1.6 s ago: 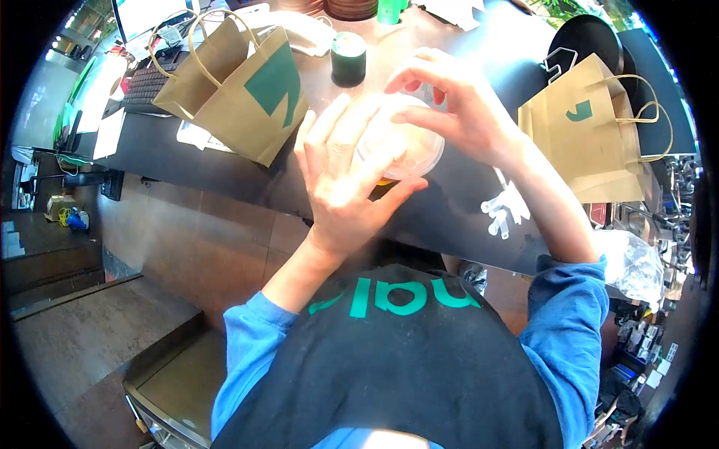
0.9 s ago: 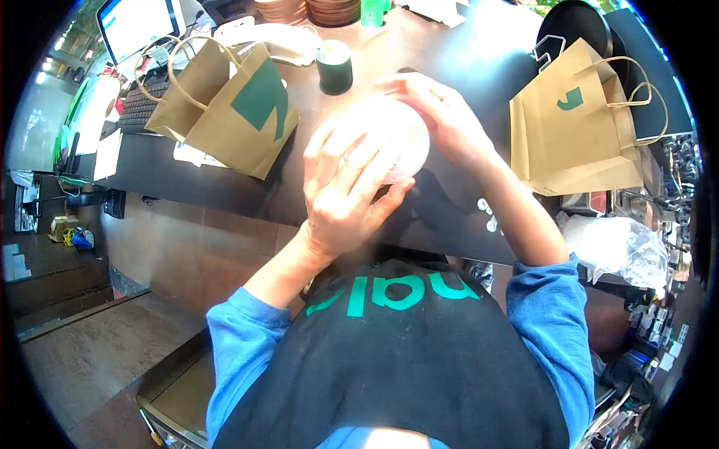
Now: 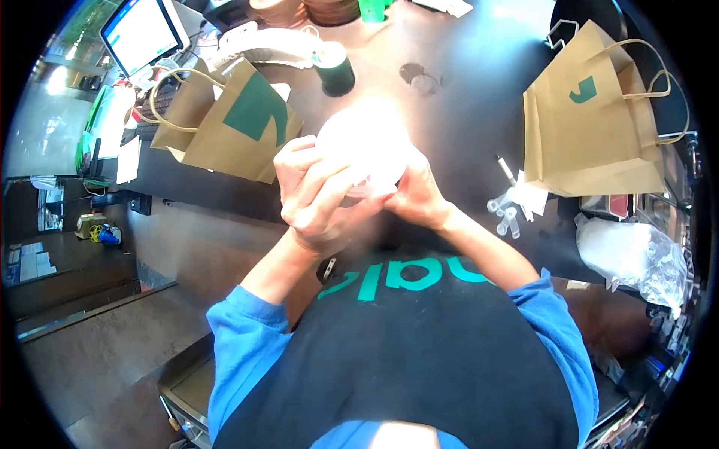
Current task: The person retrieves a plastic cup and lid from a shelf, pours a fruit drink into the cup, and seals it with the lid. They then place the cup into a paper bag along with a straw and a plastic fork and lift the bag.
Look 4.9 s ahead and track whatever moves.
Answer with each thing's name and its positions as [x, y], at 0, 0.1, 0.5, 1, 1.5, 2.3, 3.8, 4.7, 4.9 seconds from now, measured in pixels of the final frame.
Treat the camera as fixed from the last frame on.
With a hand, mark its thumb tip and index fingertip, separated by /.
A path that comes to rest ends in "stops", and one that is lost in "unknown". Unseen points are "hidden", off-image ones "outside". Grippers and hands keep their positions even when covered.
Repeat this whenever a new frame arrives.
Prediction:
clear plastic cup of orange fruit drink: [364, 157] [365, 153] [370, 162] [363, 159] [391, 130] outside stops
translucent plastic cup lid: [363, 148] [378, 150] [415, 149] [384, 49] [372, 100] outside stops
white corrugated cup sleeve: hidden hidden hidden hidden hidden [262, 46] outside [443, 182] [439, 152]
left hand: [383, 186]/[366, 169] [377, 181]/[358, 163] [404, 177]/[377, 115] [399, 173]/[367, 135] [401, 236]/[344, 175] [263, 55]/[267, 23] [87, 123]/[87, 109] [408, 175]/[435, 189] [327, 171]/[369, 144]
right hand: [361, 192]/[367, 150] [361, 188]/[366, 149] [364, 181]/[364, 154] [371, 173]/[372, 163] [374, 163]/[378, 132] [428, 37]/[454, 27] [425, 37]/[455, 21] [554, 140]/[471, 79] [514, 104]/[509, 93]

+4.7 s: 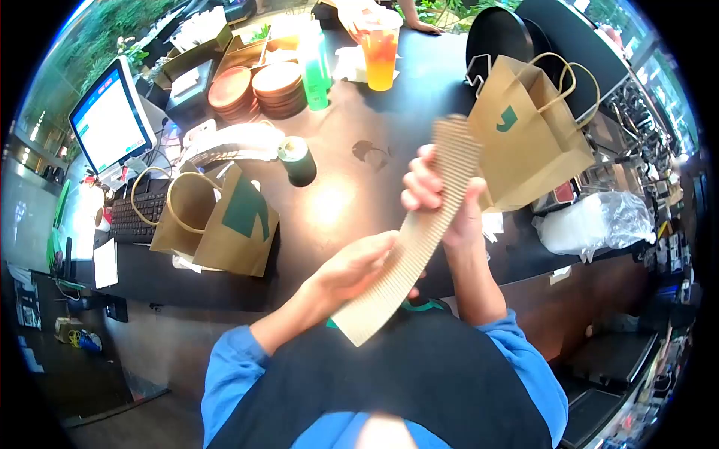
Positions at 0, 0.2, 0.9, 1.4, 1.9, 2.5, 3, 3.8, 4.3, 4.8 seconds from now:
clear plastic cup of orange fruit drink: [381, 54] [381, 54] [381, 54] [381, 54] [381, 54] [381, 54] [381, 54] [381, 54] [381, 54] [373, 75]
white corrugated cup sleeve: [421, 236] [410, 214] [363, 282] [370, 284] [368, 274] [370, 274] [368, 255] [369, 116] [373, 104] [366, 111]
left hand: [392, 239]/[413, 244] [327, 252]/[353, 223] [358, 271]/[353, 253] [361, 270]/[359, 252] [359, 253]/[354, 237] [366, 254]/[368, 233] [365, 255]/[356, 230] [388, 131]/[363, 117] [395, 106]/[357, 81] [384, 119]/[346, 89]
right hand: [491, 178]/[424, 153] [456, 158]/[449, 149] [398, 264]/[398, 272] [366, 272]/[377, 270] [371, 262]/[377, 263] [367, 269]/[374, 268] [374, 243]/[380, 249] [425, 160]/[432, 145] [430, 168]/[430, 160] [379, 104]/[407, 76]

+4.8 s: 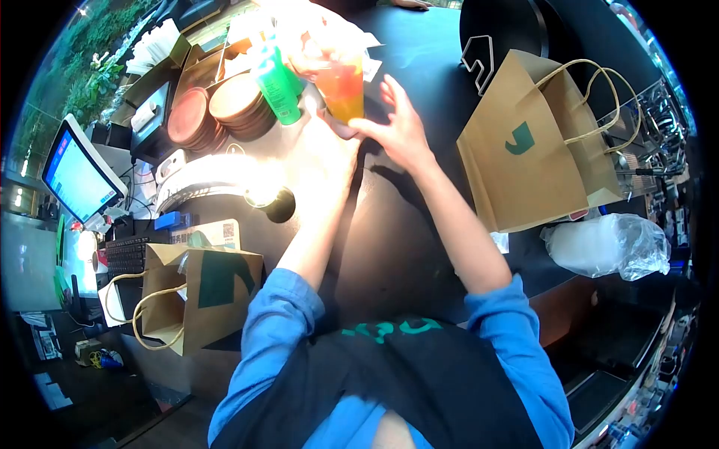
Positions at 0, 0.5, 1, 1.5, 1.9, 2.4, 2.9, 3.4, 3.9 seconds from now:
clear plastic cup of orange fruit drink: [342, 88] [341, 88] [341, 91] [337, 89] [314, 70] [248, 153] [230, 385] [183, 438] [62, 252]
translucent plastic cup lid: [335, 47] [333, 59] [337, 70] [335, 62] [299, 30] [177, 125] [181, 435] outside hidden
white corrugated cup sleeve: [343, 126] [340, 120] [335, 112] [329, 104] [324, 97] [291, 150] [281, 328] [228, 394] [58, 313]
left hand: [365, 133]/[315, 101] [372, 119]/[329, 96] unknown
right hand: [354, 124]/[388, 79] [332, 112]/[354, 80] [333, 114]/[353, 78] [344, 93]/[373, 55] [344, 94]/[380, 46] [256, 119]/[267, 75] outside/[145, 208] outside/[108, 344] unknown

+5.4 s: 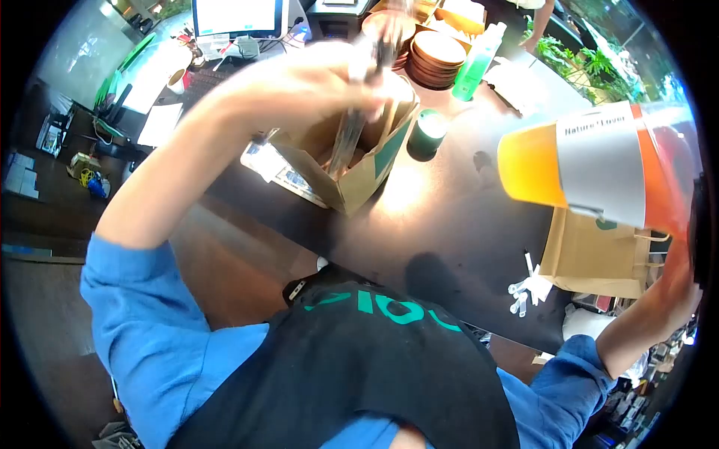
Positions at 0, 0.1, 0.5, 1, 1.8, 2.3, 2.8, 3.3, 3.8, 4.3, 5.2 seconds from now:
clear plastic cup of orange fruit drink: [601, 163] [603, 140] outside [326, 96] [348, 136] [326, 128] [327, 116] [322, 116] [329, 111] [340, 128] [332, 125]
translucent plastic cup lid: [680, 163] [675, 140] outside [326, 86] [346, 130] [323, 122] [326, 110] [319, 110] [327, 105] [339, 122] [333, 114]
white corrugated cup sleeve: [601, 165] [604, 140] [389, 14] [294, 111] hidden hidden hidden hidden hidden hidden hidden
brown paper bag with green logo: [348, 155] [348, 155] [348, 155] [335, 156] [329, 172] [332, 181] [332, 173] [345, 173] [349, 171] [346, 165] [324, 143]
straw in white wrapper: [357, 107] [337, 73] [281, 56] [262, 68] [238, 93] [247, 122] [230, 135] [229, 143] [234, 141] [244, 129] [378, 11]
black plastic fork in clear wrapper: [355, 118] [333, 79] [297, 78] [276, 79] [271, 89] [269, 112] [259, 120] [262, 129] [263, 124] [267, 117] outside
left hand: [383, 93]/[373, 102] [376, 3]/[364, 5] [294, 84]/[283, 64] [288, 84]/[302, 86] [286, 93]/[301, 91] [271, 130]/[291, 114] [272, 146]/[281, 105] [274, 148]/[287, 116] [277, 145]/[290, 118] [273, 139]/[282, 111] [306, 69]/[294, 59]

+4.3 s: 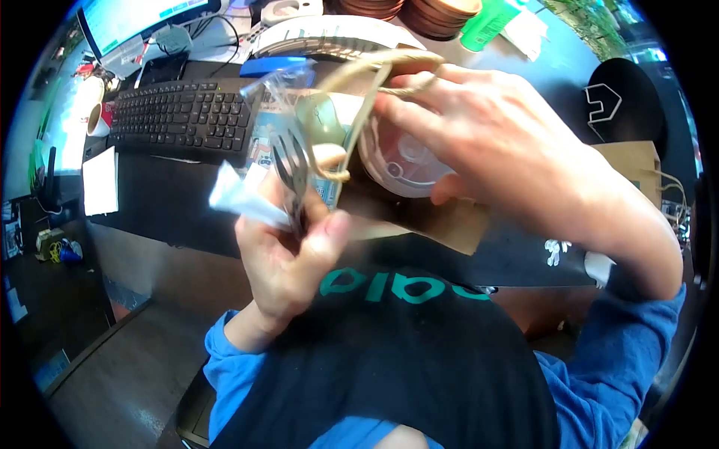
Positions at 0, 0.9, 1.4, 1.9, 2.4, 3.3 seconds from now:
clear plastic cup of orange fruit drink: [407, 155] [436, 185] [436, 185] [436, 185] [436, 185] [585, 225]
translucent plastic cup lid: [409, 150] [441, 171] [441, 171] [441, 171] [441, 171] [624, 244]
brown paper bag with green logo: [404, 191] [446, 259] [446, 258] [450, 253] [449, 251] [630, 341]
straw in white wrapper: [247, 200] [653, 109] [500, 80] [510, 93] hidden hidden
black plastic fork in clear wrapper: [293, 180] hidden [557, 32] [676, 150] [504, 61] hidden
left hand: [329, 222]/[316, 158] [513, 181]/[417, 98] [485, 116]/[486, 93] [502, 134]/[494, 99] [539, 132]/[508, 118] unknown

